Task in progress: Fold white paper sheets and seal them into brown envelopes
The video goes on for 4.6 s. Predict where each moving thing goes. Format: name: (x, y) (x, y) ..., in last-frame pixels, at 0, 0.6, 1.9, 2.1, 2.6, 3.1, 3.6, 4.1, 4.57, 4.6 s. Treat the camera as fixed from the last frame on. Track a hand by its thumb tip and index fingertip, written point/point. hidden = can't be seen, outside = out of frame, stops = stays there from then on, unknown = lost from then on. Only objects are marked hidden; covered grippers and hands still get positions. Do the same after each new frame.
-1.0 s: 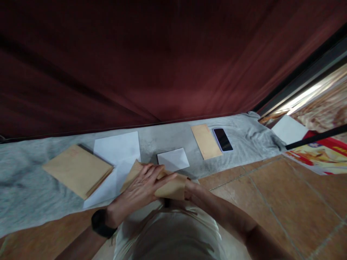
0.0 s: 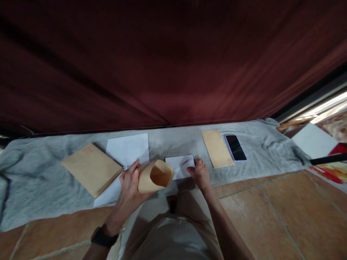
brown envelope: (152, 176) (154, 175) (161, 179) (167, 177) (175, 168) (177, 161) (184, 156) stops
folded white paper: (180, 167) (200, 161) (216, 185) (211, 179) hidden hidden hidden hidden hidden hidden
left hand: (155, 186)/(141, 166) (154, 185)/(141, 166) (161, 184)/(164, 177) (166, 184)/(170, 175) (172, 185)/(170, 169) (183, 173)/(180, 170) (184, 169)/(181, 167) (181, 167)/(178, 165) (175, 167)/(174, 162) (175, 167)/(173, 162)
right hand: (190, 168)/(194, 162) (207, 167)/(203, 165) (200, 183)/(204, 198) (193, 182)/(191, 184) (192, 174)/(190, 181) (194, 171)/(192, 177) (194, 172)/(193, 177) (194, 172)/(193, 174) (202, 178)/(197, 169) (200, 178)/(196, 169)

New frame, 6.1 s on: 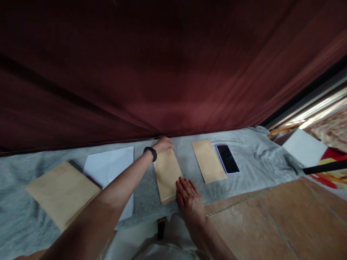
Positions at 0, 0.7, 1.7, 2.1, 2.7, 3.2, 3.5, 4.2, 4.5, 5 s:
brown envelope: (168, 174) (168, 174) (166, 171) (166, 170) (168, 170) (167, 170) (167, 170) (167, 171) (167, 171) (175, 164)
left hand: (173, 147)/(172, 148) (173, 145)/(173, 146) (168, 201)/(172, 195) (165, 200)/(170, 193) (172, 213)/(177, 199) (168, 217)/(169, 198) (167, 215)/(169, 197) (164, 207)/(166, 194) (163, 196)/(159, 181) (174, 190)/(175, 181)
right hand: (179, 194)/(175, 183) (180, 194)/(175, 183) (182, 196)/(177, 190) (181, 190)/(178, 188) (171, 211)/(169, 194) (180, 205)/(177, 191) (175, 208)/(172, 193) (178, 206)/(174, 192) (177, 204)/(174, 191) (183, 190)/(179, 182)

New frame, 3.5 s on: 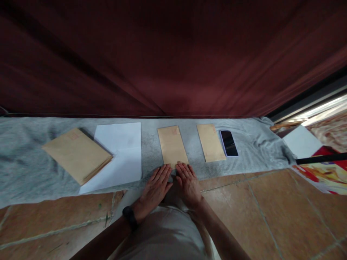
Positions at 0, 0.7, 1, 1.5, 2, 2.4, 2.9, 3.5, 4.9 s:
brown envelope: (172, 147) (172, 147) (172, 147) (182, 141) (195, 143) (175, 152) stops
left hand: (170, 183)/(173, 169) (168, 176)/(170, 167) (167, 167)/(164, 156) (180, 161)/(180, 155) (177, 162)/(177, 156) (170, 169)/(169, 169) (165, 170)/(164, 165) (177, 189)/(179, 172) (172, 191)/(176, 174)
right hand: (178, 177)/(175, 166) (180, 176)/(178, 165) (180, 175)/(177, 164) (186, 164)/(183, 158) (190, 160)/(187, 165) (175, 175)/(172, 178) (175, 183)/(172, 171) (179, 184)/(176, 171) (187, 180)/(186, 168)

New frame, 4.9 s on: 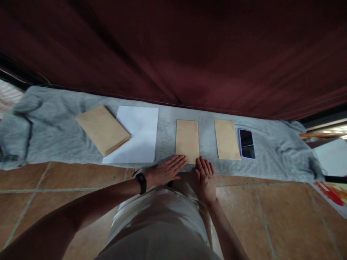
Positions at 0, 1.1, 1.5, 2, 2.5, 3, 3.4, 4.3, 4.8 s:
brown envelope: (187, 141) (188, 141) (187, 139) (191, 136) (191, 135) (194, 135) (188, 141) (202, 139) (200, 137)
left hand: (180, 178)/(187, 163) (176, 175)/(182, 161) (177, 175)/(182, 161) (174, 158)/(175, 149) (187, 157)/(186, 158) (192, 156)/(190, 156) (179, 133)/(177, 133) (191, 123)/(185, 129) (190, 129)/(185, 131)
right hand: (197, 171)/(198, 160) (199, 164)/(198, 156) (198, 159)/(198, 156) (200, 156)/(201, 155) (203, 155)/(201, 155) (201, 154)/(197, 159) (201, 158)/(197, 164) (206, 160)/(207, 159) (207, 158)/(208, 162)

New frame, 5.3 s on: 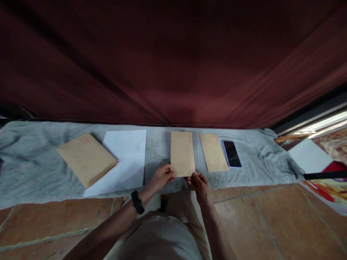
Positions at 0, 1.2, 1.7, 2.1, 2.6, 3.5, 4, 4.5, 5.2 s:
brown envelope: (183, 153) (179, 154) (179, 156) (179, 156) (181, 153) (210, 150) stops
left hand: (178, 174)/(174, 174) (178, 195)/(185, 183) (176, 198)/(183, 183) (173, 197)/(178, 182) (175, 173)/(174, 169) (210, 165)/(206, 165) (213, 164)/(208, 164) (211, 166)/(207, 164) (209, 166)/(207, 163)
right hand: (193, 173)/(193, 176) (192, 174)/(192, 174) (192, 174)/(192, 174) (192, 174)/(192, 174) (197, 172)/(197, 174) (225, 170)/(225, 170) (226, 171)/(223, 167) stops

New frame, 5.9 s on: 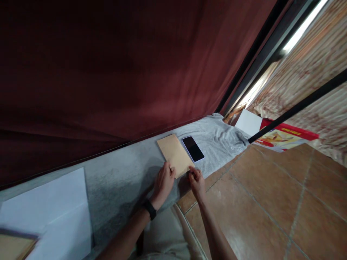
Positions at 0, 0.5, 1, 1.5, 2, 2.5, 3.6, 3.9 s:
left hand: (174, 170)/(173, 168) (178, 179)/(180, 170) (178, 180)/(181, 170) (163, 194)/(165, 181) (101, 238)/(83, 228) (99, 247)/(84, 233) (90, 258)/(88, 238) (86, 259)/(86, 239)
right hand: (190, 174)/(188, 168) (191, 174)/(189, 168) (190, 174)/(189, 168) (188, 177)/(188, 170) (150, 198)/(144, 192) (147, 202)/(141, 194) stops

